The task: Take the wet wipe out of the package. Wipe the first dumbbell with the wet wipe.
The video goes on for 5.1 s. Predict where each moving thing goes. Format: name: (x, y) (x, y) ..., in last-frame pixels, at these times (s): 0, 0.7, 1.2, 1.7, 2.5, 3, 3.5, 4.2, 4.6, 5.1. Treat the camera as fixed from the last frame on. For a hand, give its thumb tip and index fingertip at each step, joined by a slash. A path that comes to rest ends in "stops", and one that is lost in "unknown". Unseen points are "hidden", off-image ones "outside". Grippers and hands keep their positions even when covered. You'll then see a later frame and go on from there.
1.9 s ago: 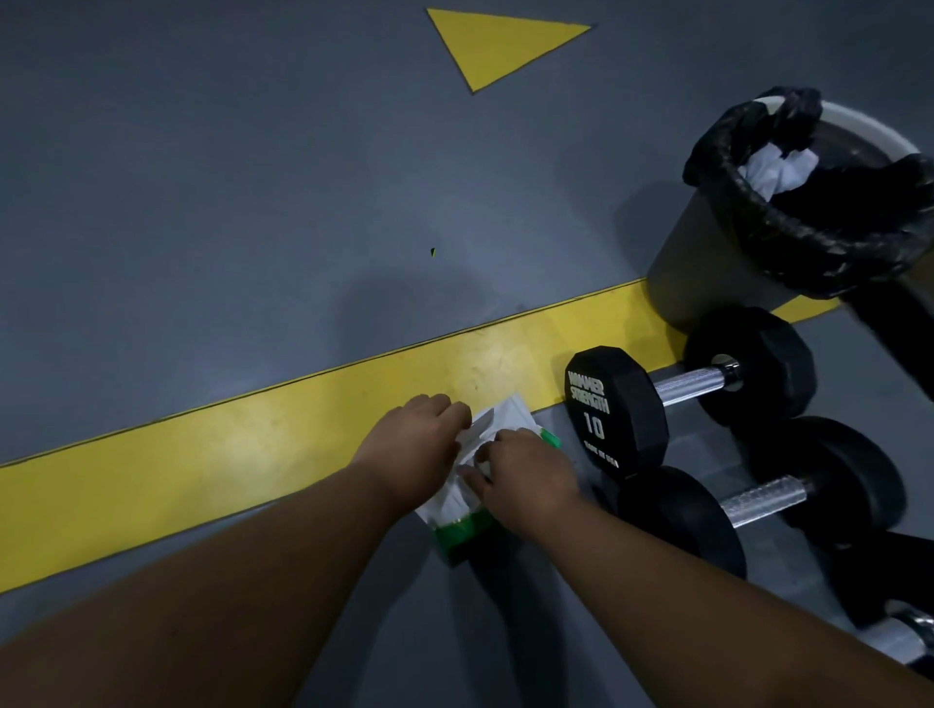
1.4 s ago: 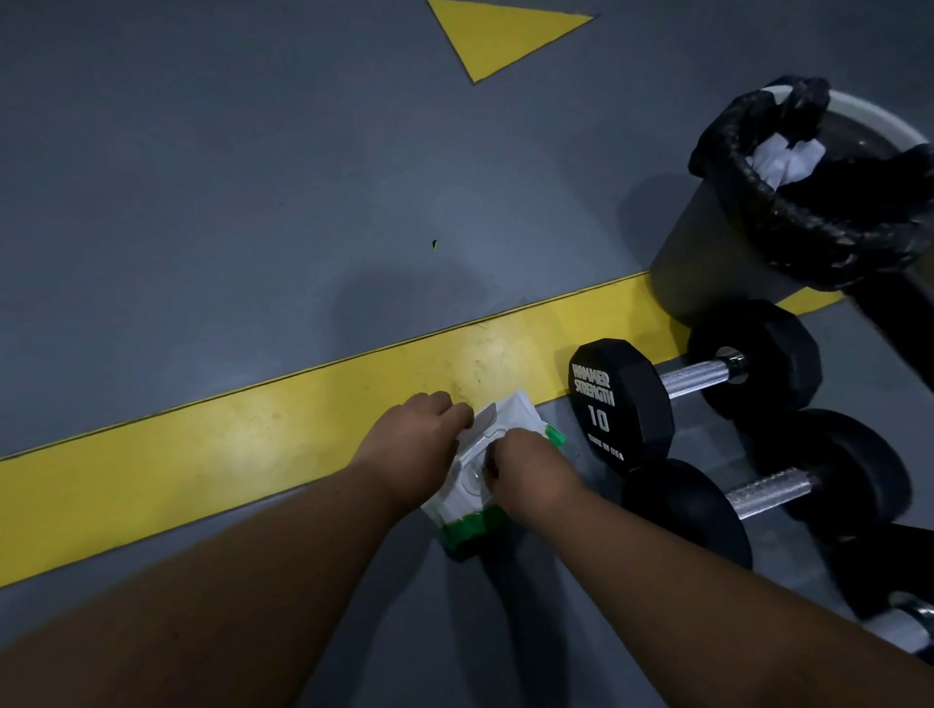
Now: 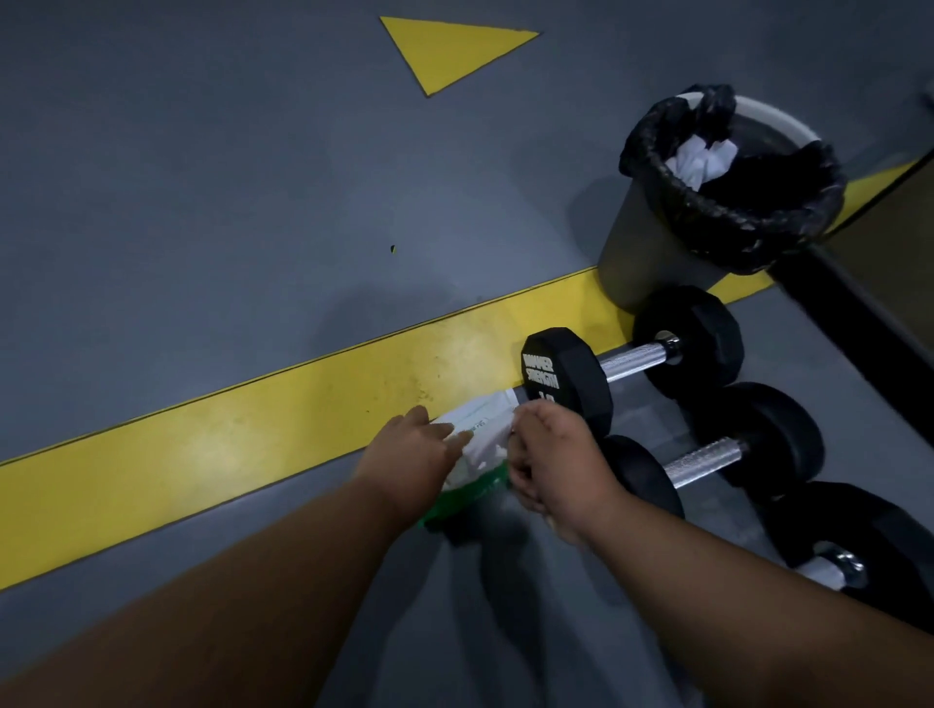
green and white wet wipe package: (467, 458) (509, 439) (629, 565) hidden hidden hidden hidden hidden hidden hidden
white wet wipe: (493, 435) (589, 428) (872, 473) outside hidden hidden hidden hidden outside outside
left hand: (431, 458)/(457, 434) (529, 459)/(521, 428) (871, 449)/(856, 446) outside unknown
right hand: (520, 422)/(514, 433) (634, 424)/(638, 439) outside outside unknown

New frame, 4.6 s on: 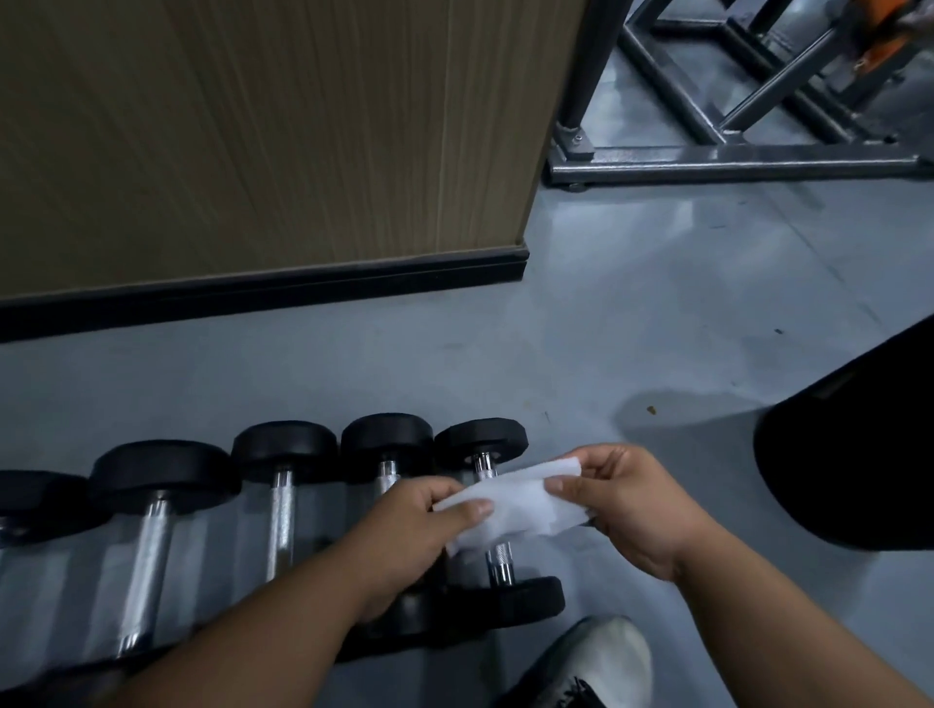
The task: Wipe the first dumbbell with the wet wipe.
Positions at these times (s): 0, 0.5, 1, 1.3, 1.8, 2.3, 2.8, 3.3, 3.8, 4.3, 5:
white wet wipe: (517, 504) (509, 519) (525, 522) (498, 469) (499, 482) (486, 494) (489, 502) (484, 516) (496, 545) (482, 478) (490, 493)
left hand: (489, 504)/(486, 521) (462, 511)/(462, 504) (505, 558)/(500, 509) (531, 613)/(513, 571) (525, 618)/(511, 585) (524, 619)/(511, 584) (527, 623)/(501, 594) (525, 617)/(510, 578) (528, 611)/(524, 545) (530, 615)/(526, 546) (536, 616)/(523, 559)
right hand: (548, 488)/(544, 487) (538, 509)/(537, 511) (536, 507)/(520, 508) (506, 483)/(498, 484) (503, 493)/(500, 506) (504, 513)/(504, 524) (487, 506)/(504, 525) (492, 495)/(506, 514) (501, 522)/(515, 544) (496, 469)/(503, 490) (488, 475)/(504, 491)

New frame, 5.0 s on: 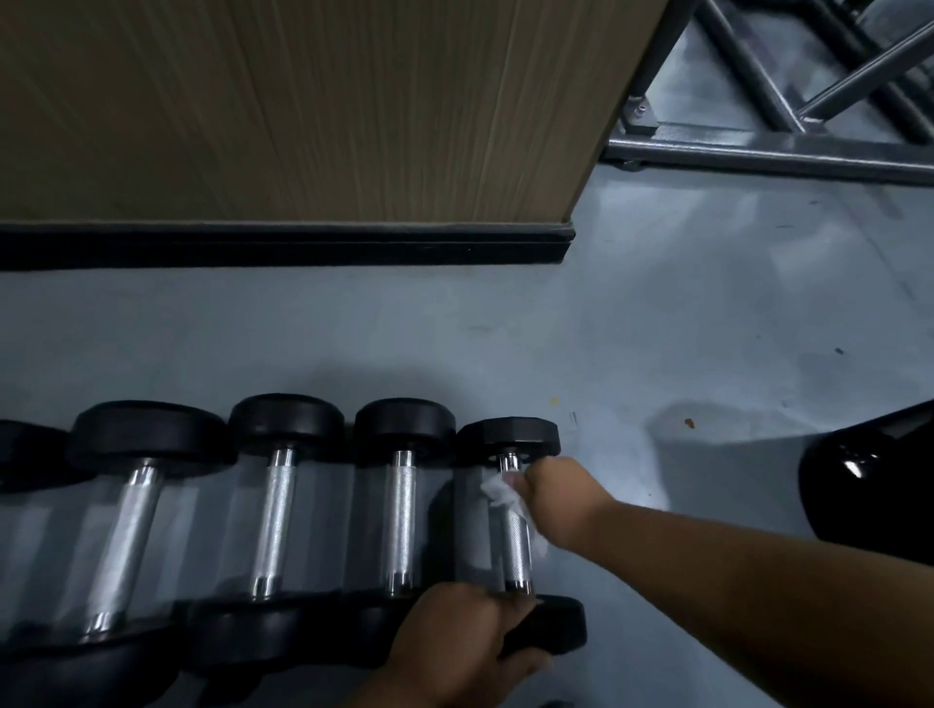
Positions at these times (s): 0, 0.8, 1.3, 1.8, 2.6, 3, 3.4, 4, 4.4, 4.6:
white wet wipe: (508, 499) (518, 488) (521, 480) (521, 474) (531, 546) (537, 552) (532, 532) (536, 541) (557, 543) (546, 505)
small black dumbbell with chrome handle: (515, 531) (541, 529) (539, 531) (541, 534) (540, 528) (539, 527) (540, 528) (540, 527) (567, 526) (567, 525)
left hand: (552, 652)/(540, 580) (603, 656)/(582, 583) (538, 674)/(544, 598) (534, 669)/(545, 592) (533, 646)/(549, 584) (525, 650)/(540, 587) (532, 681)/(540, 636) (538, 668)/(548, 600) (572, 604)/(584, 576) (577, 613)/(593, 576)
right hand: (508, 479)/(523, 497) (535, 481)/(540, 489) (554, 491)/(513, 463) (550, 484)/(524, 461) (528, 535)/(570, 555) (529, 541)/(568, 562) (530, 527)/(556, 557) (530, 526)/(569, 551) (555, 532)/(577, 558) (557, 498)/(575, 523)

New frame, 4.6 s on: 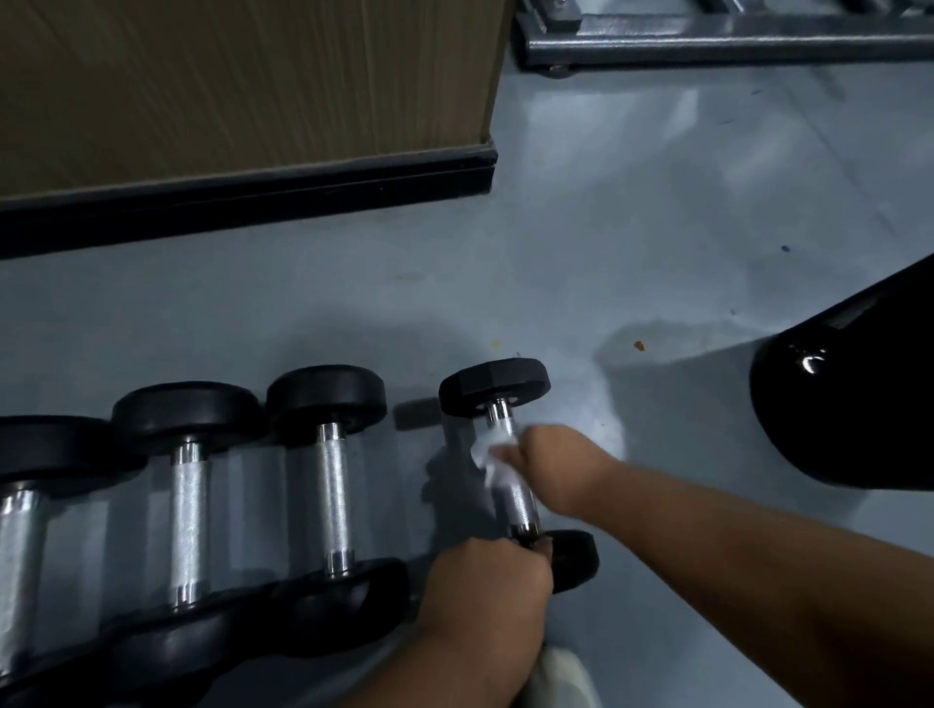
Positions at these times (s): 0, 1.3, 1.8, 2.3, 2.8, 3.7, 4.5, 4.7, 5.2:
white wet wipe: (493, 455) (502, 448) (494, 429) (493, 439) (503, 463) (520, 463) (525, 442) (526, 467) (523, 442)
small black dumbbell with chrome handle: (512, 473) (515, 472) (514, 473) (517, 475) (519, 475) (533, 470) (544, 466) stops
left hand: (528, 562)/(544, 520) (552, 572)/(559, 511) (552, 572)/(554, 519) (556, 580)/(558, 522) (559, 587)/(554, 530) (590, 575)/(570, 536) (589, 576)/(588, 514) (568, 572)/(560, 510) (566, 580)/(552, 533)
right hand: (503, 447)/(526, 469) (509, 453)/(508, 455) (511, 429)/(500, 422) (494, 431)/(514, 437) (511, 457)/(532, 481) (519, 459)/(540, 475) (526, 440)/(545, 459) (532, 450)/(537, 465) (528, 433)/(546, 454)

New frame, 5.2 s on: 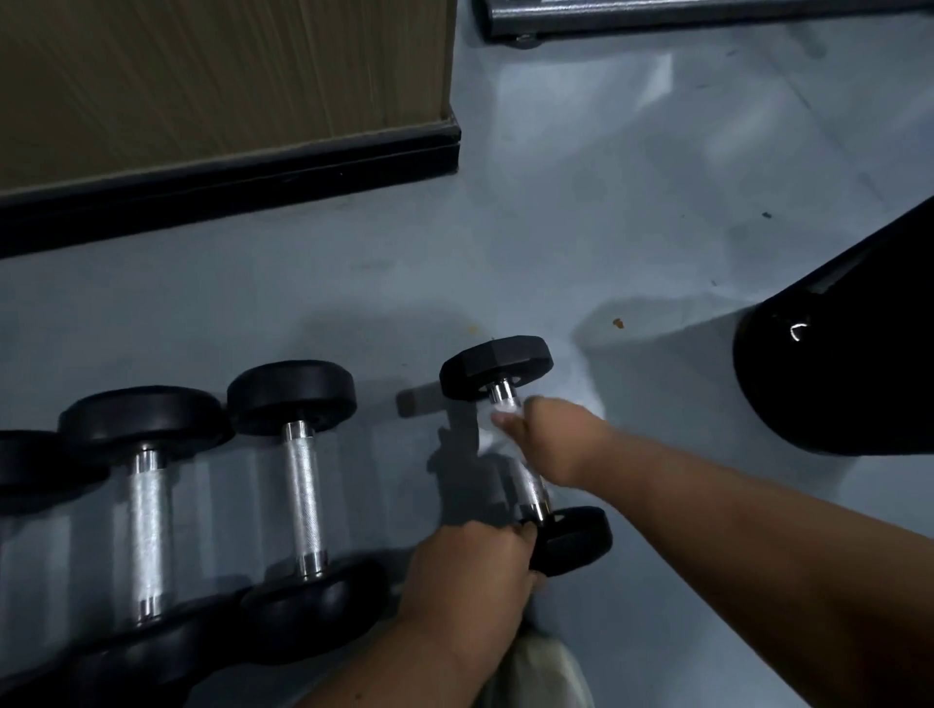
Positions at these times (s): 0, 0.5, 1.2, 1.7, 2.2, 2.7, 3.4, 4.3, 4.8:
white wet wipe: (498, 428) (501, 443) (493, 403) (497, 413) (516, 478) (513, 482) (491, 409) stops
left hand: (542, 567)/(528, 520) (538, 564)/(529, 514) (530, 570)/(524, 517) (532, 565)/(526, 518) (535, 565)/(521, 527) (531, 565)/(524, 526) (536, 565)/(523, 529) (538, 557)/(522, 532) (536, 548)/(527, 521)
right hand: (501, 418)/(522, 439) (498, 428)/(521, 441) (495, 389)/(513, 413) (496, 401)/(516, 416) (509, 471)/(526, 481) (513, 476)/(527, 493) (489, 390)/(511, 410) (494, 390)/(518, 410) (496, 387)/(513, 408)

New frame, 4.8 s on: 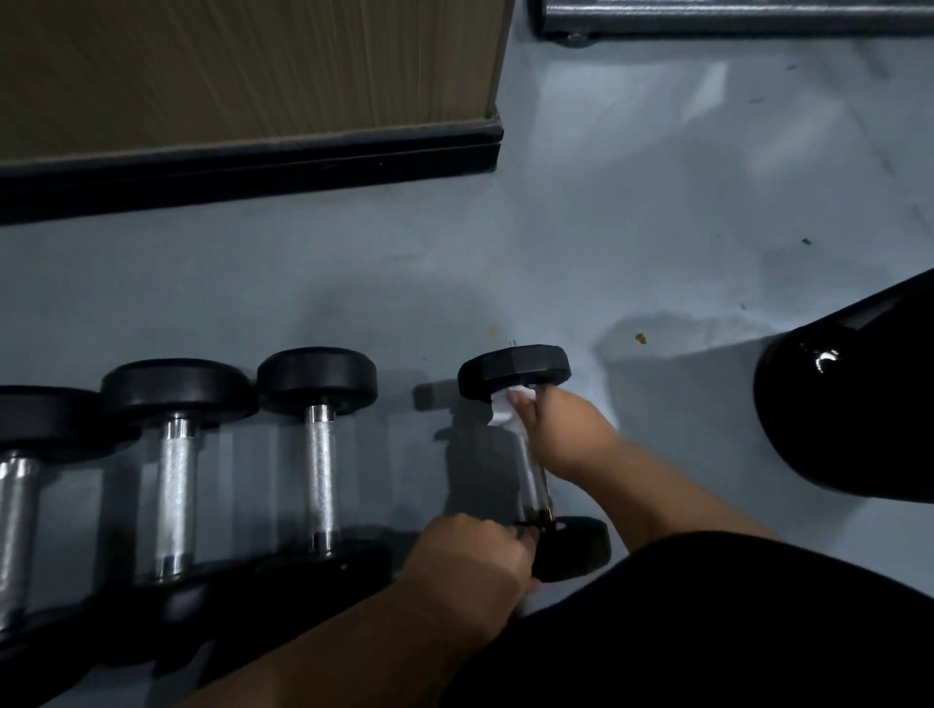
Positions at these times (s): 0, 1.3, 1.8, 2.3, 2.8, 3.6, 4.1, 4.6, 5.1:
white wet wipe: (509, 409) (542, 445) (533, 453) (542, 460) (540, 471) (539, 488) (530, 437) (535, 439) (550, 478)
left hand: (538, 553)/(530, 525) (527, 463)/(546, 463) (510, 459)/(536, 466) (510, 486)/(534, 475) (483, 491)/(520, 498) (536, 500)/(549, 482) (532, 455)/(536, 433) (520, 462)/(541, 449) (532, 511)/(551, 505)
right hand: (514, 392)/(528, 412) (563, 560)/(570, 518) (559, 574)/(551, 524) (559, 577)/(537, 520) (551, 576)/(535, 521) (549, 574)/(542, 526) (550, 569)/(545, 524) (526, 574)/(541, 525) (531, 573)/(545, 523)

